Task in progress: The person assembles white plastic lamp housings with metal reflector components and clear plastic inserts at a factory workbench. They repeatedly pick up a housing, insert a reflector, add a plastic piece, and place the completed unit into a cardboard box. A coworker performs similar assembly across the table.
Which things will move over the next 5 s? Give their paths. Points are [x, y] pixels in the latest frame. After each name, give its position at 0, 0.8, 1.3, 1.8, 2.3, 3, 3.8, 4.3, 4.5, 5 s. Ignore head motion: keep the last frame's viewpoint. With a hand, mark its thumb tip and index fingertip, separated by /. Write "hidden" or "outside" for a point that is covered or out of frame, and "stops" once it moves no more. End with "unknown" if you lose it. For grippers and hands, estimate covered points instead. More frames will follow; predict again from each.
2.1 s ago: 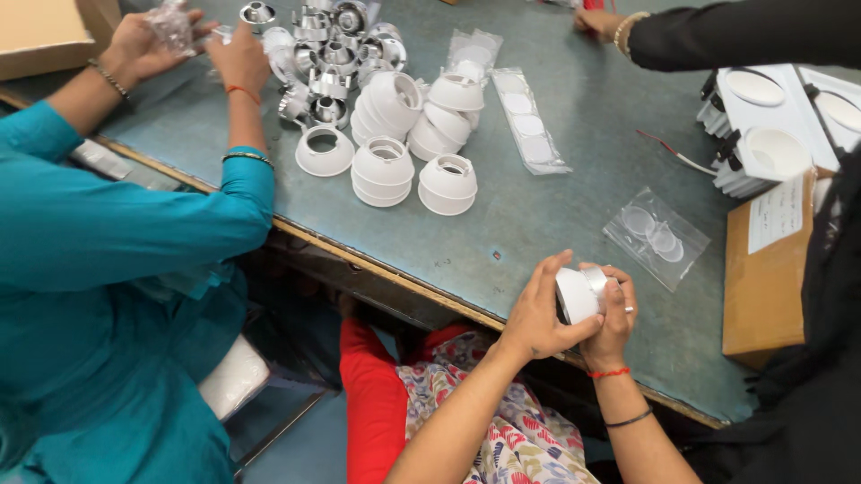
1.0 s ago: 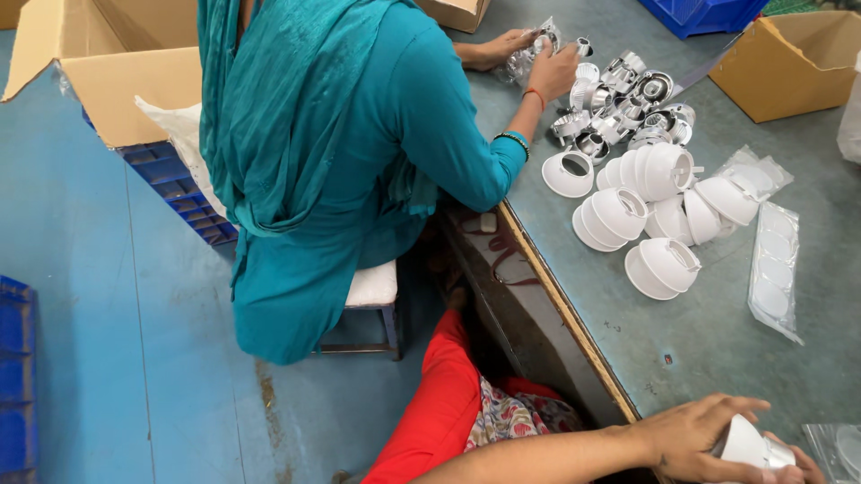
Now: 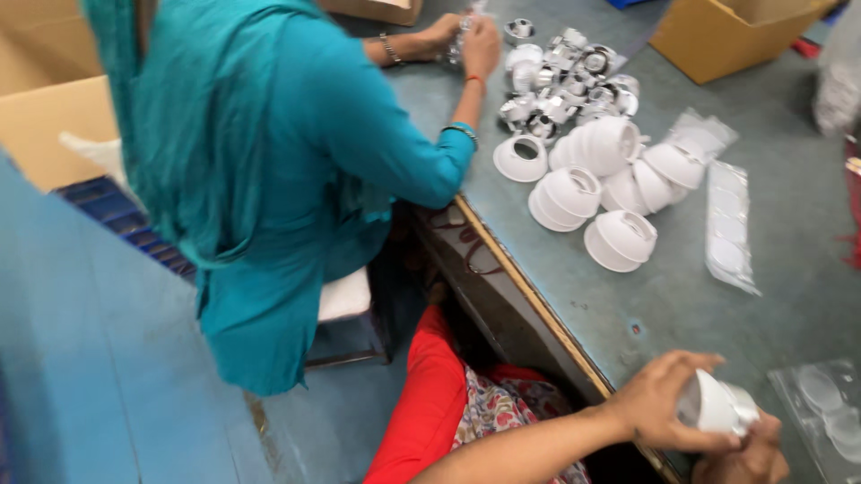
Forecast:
white lamp housing with chrome reflector fitted: [717, 407] [620, 366] [610, 374] [614, 365] [621, 371] [631, 368] [680, 407] [697, 420] [687, 412] [682, 403]
left hand: [722, 446]/[703, 362] [606, 326]/[655, 341] [595, 331]/[654, 348] [598, 321]/[651, 334] [606, 323]/[659, 338] [594, 319]/[645, 326] [685, 416]/[677, 361] [641, 472]/[638, 404] outside [521, 409]/[516, 409]
right hand: [762, 401]/[742, 379] [689, 444]/[680, 400] [669, 442]/[669, 396] [656, 434]/[670, 387] [659, 431]/[675, 386] [668, 442]/[703, 397] [677, 454]/[736, 441] [712, 428]/[737, 415] [711, 425]/[724, 419] [714, 415]/[723, 410]

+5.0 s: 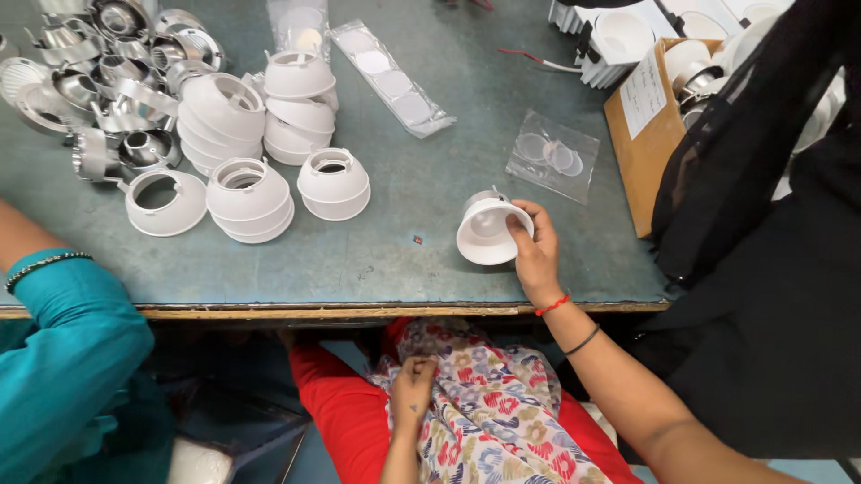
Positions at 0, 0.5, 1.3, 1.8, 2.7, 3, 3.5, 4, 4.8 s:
white lamp housing with chrome reflector fitted: [492, 229] [488, 229] [483, 230] [483, 230] outside [850, 121] [805, 117] stops
left hand: [426, 345]/[423, 347] outside unknown
right hand: [511, 217]/[512, 205] [506, 217]/[507, 205] [502, 218]/[503, 206] [501, 220]/[502, 207] [823, 62]/outside [799, 156]/[841, 121] [735, 158]/[760, 125] [641, 191]/[665, 166] [425, 195]/[424, 191]

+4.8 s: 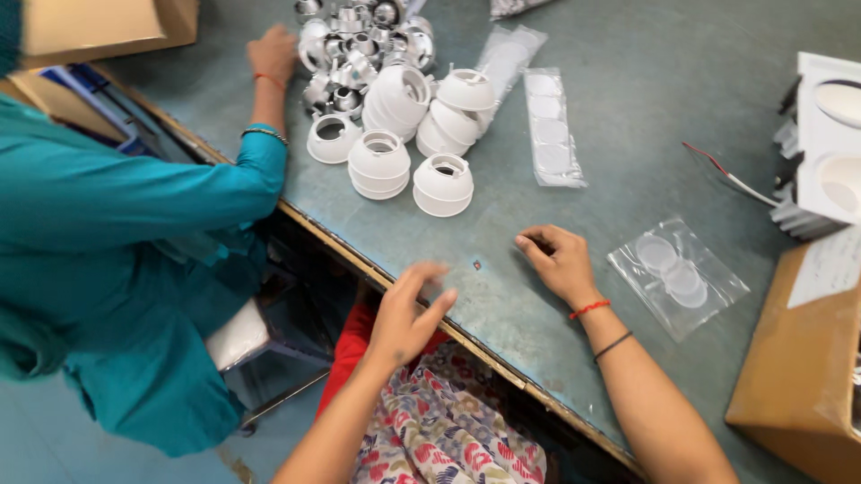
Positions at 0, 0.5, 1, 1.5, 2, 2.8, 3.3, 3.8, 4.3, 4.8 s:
white plastic lamp housing: [443, 179] [452, 171] [529, 276] [535, 312] [535, 312] [535, 312] [535, 312] [535, 312] [543, 310] [545, 307]
white plastic lamp housing: [378, 155] [378, 155] [378, 155] [383, 155] [456, 251] [469, 272] [463, 261] [459, 251] stops
translucent plastic disc: hidden hidden hidden hidden hidden hidden [665, 284] [678, 274] [588, 286] [551, 302]
left hand: [449, 299]/[441, 274] [457, 193]/[463, 159] [525, 314]/[515, 289] [390, 184]/[385, 140] [449, 278]/[453, 241] [484, 284]/[474, 260] [479, 275]/[468, 255] [474, 276]/[465, 264] [548, 343]/[540, 273] [550, 340]/[537, 272]
right hand: [522, 240]/[525, 237] [523, 229]/[526, 228] [551, 207]/[546, 210] [547, 206]/[542, 211] [543, 206]/[538, 210] [660, 262]/[701, 258] [673, 263]/[706, 257] [704, 262]/[729, 257] [610, 275]/[620, 260] [569, 299]/[576, 298]

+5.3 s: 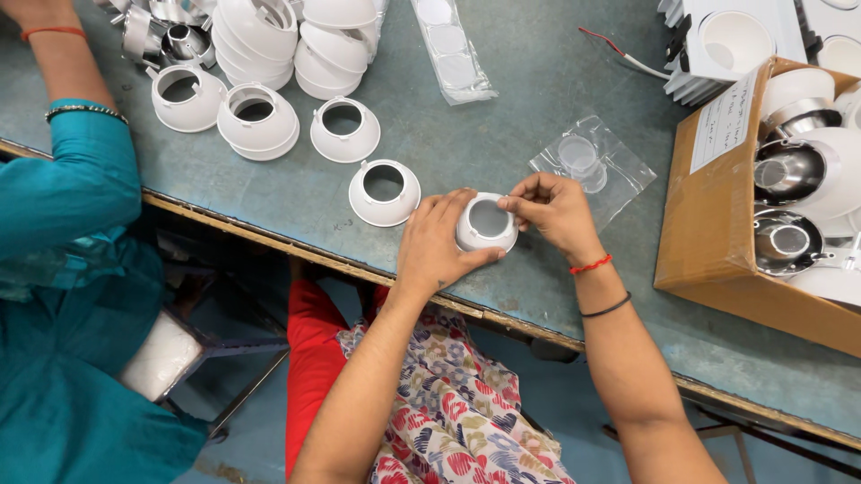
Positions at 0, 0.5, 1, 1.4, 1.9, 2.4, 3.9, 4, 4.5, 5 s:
white plastic lamp housing: [487, 225] [488, 225] [487, 226] [487, 226] [487, 218] [507, 180] stops
white plastic lamp housing: [385, 192] [385, 192] [385, 192] [385, 192] [385, 192] [385, 192] [471, 239] stops
translucent plastic disc: [488, 218] [490, 217] [490, 218] [489, 219] [490, 211] [515, 175] stops
translucent plastic disc: hidden hidden hidden hidden hidden [587, 168] [472, 229] stops
left hand: [498, 256]/[471, 192] [501, 255]/[473, 191] [500, 256]/[473, 191] [500, 257]/[473, 192] [504, 243]/[490, 199] [448, 190]/[396, 153] [484, 276]/[456, 189] stops
right hand: [505, 201]/[512, 199] [506, 202]/[515, 199] [503, 206]/[516, 203] [511, 233]/[515, 179] [555, 176]/[555, 160] [582, 168]/[606, 152] [497, 213]/[494, 211] stops

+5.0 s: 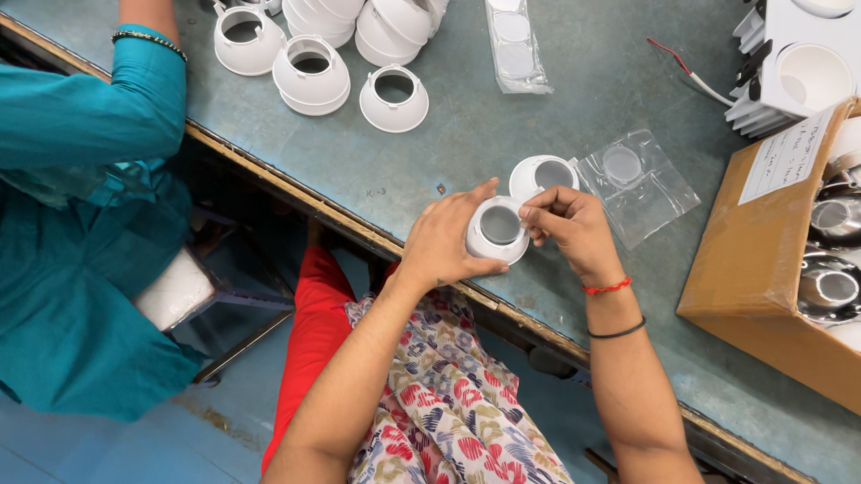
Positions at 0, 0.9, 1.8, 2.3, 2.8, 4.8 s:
white plastic lamp housing: [498, 231] [498, 231] [496, 231] [495, 232] [491, 233] [481, 234]
left hand: [504, 270]/[492, 180] [502, 270]/[493, 181] [503, 268]/[496, 199] [499, 266]/[486, 222] [485, 265]/[475, 232] unknown
right hand: [529, 211]/[526, 211] [517, 216]/[522, 216] [515, 216]/[525, 208] [533, 208]/[531, 202] [514, 221]/[516, 221] [469, 233]/[489, 229]

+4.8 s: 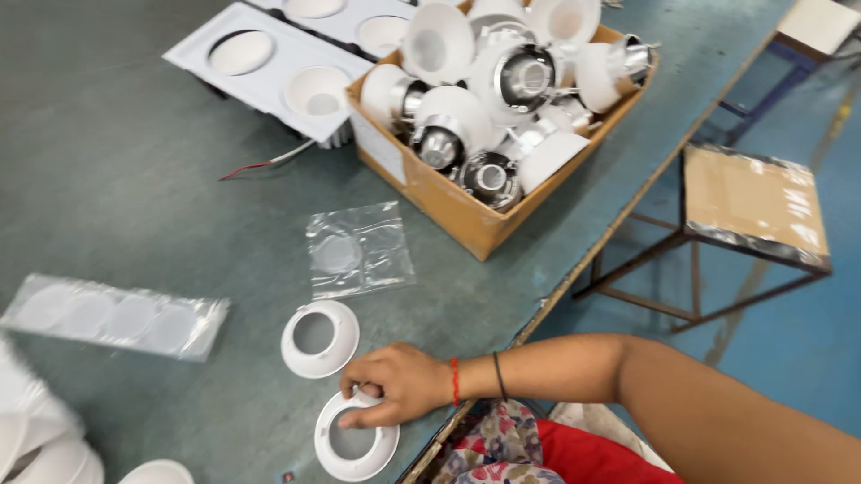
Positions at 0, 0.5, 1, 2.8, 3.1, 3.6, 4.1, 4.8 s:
white plastic lamp housing: [357, 434] [356, 435] [355, 422] [344, 408] [344, 408] [344, 408] [344, 408] [379, 390]
translucent plastic disc: [352, 434] [351, 436] [352, 417] hidden [339, 405] [339, 405] [339, 405] [376, 395]
chrome reflector: hidden hidden hidden [454, 437] [465, 444] [446, 475] [469, 448] [392, 357]
right hand: [351, 428]/[355, 396] [332, 421]/[339, 398] [341, 392]/[345, 369] unknown

